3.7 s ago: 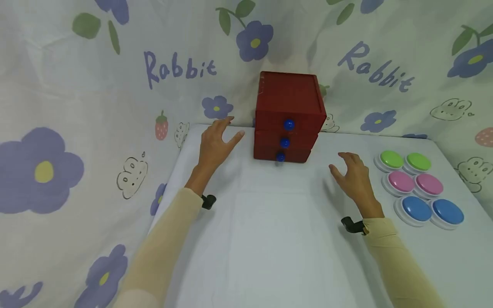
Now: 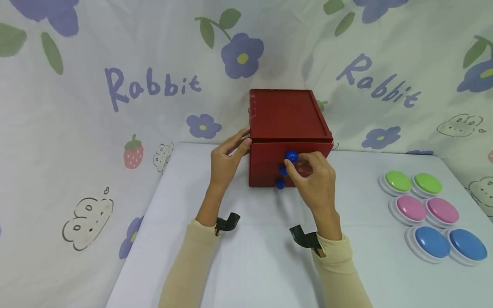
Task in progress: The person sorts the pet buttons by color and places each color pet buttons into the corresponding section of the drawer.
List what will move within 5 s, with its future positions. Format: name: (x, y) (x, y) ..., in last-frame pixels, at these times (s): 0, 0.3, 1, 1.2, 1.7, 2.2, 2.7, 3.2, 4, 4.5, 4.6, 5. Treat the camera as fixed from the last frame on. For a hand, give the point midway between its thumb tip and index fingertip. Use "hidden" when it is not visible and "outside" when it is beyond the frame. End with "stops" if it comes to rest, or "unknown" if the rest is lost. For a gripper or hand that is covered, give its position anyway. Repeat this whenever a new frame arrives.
red drawer with blue knob: (290, 151) (290, 152) (291, 155) (291, 155) (291, 156) (291, 158) (291, 158) (292, 160) stops
right hand: (284, 162) (285, 164) (285, 168) (286, 170) (286, 173) (286, 175) (287, 178) (288, 181) (289, 184) stops

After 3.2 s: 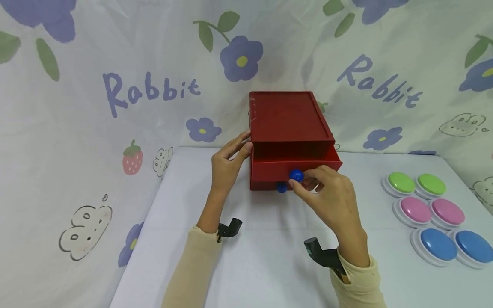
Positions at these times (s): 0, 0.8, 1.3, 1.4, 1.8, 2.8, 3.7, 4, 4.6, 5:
red drawer with blue knob: (293, 163) (294, 164) (294, 166) (294, 165) (294, 166) (295, 168) (295, 171) stops
right hand: (290, 184) (291, 187) (291, 190) (291, 190) (291, 191) (292, 195) (292, 202) (293, 205) stops

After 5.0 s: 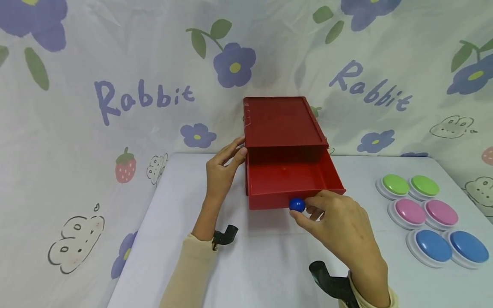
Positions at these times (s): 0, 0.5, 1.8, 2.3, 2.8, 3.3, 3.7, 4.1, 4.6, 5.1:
red drawer with blue knob: (290, 178) (291, 179) (292, 182) (292, 184) (295, 187) stops
blue pet button: (431, 247) (431, 247) (431, 247) (431, 247) (431, 247) (431, 247) (431, 247) (434, 245) (426, 242) (405, 205)
right hand: (289, 213) (289, 216) (292, 224) (292, 227) (298, 236) (400, 205) (427, 234) (429, 242) (424, 243) (401, 212)

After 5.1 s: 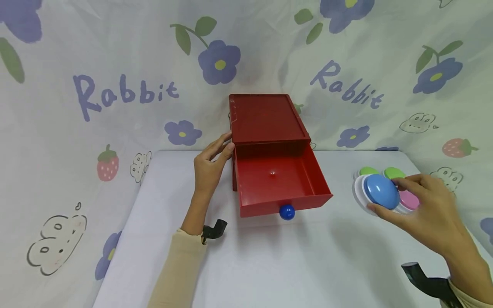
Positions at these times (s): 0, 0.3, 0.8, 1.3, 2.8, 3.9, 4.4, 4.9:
blue pet button: (378, 192) (349, 177) (281, 170) (262, 190) stops
blue pet button: (429, 225) (429, 225) (429, 225) (429, 225) (428, 225) (422, 219) (389, 199) (364, 185)
right hand: (375, 200) (347, 182) (278, 173) (285, 177) (417, 218) (423, 224) (387, 204) (358, 189)

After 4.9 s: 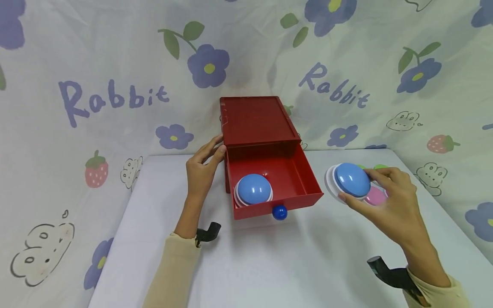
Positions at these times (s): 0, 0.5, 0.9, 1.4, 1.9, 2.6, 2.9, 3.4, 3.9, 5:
red drawer with blue knob: (273, 181) (273, 181) (273, 181) (273, 181) (270, 181) (269, 178) (269, 174) (267, 171) (267, 170) (263, 157)
blue pet button: (349, 181) (315, 172) (287, 178) (281, 178) stops
right hand: (347, 186) (313, 177) (296, 172) (293, 207) (271, 223) (272, 215) (269, 208) (267, 198) (266, 195) (258, 170)

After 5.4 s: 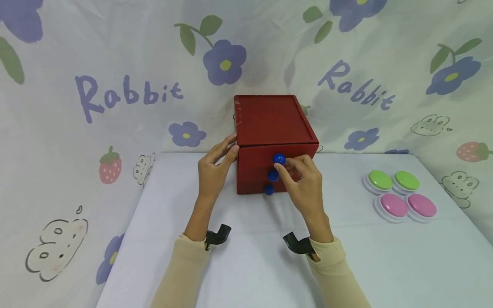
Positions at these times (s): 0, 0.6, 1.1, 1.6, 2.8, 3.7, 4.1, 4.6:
red drawer with blue knob: (272, 174) (272, 174) (272, 174) (272, 177) (274, 181) (275, 186) (277, 190) (278, 194)
right hand: (271, 166) (270, 163) (266, 180) (267, 186) (270, 200) (271, 209) (274, 219) (275, 226)

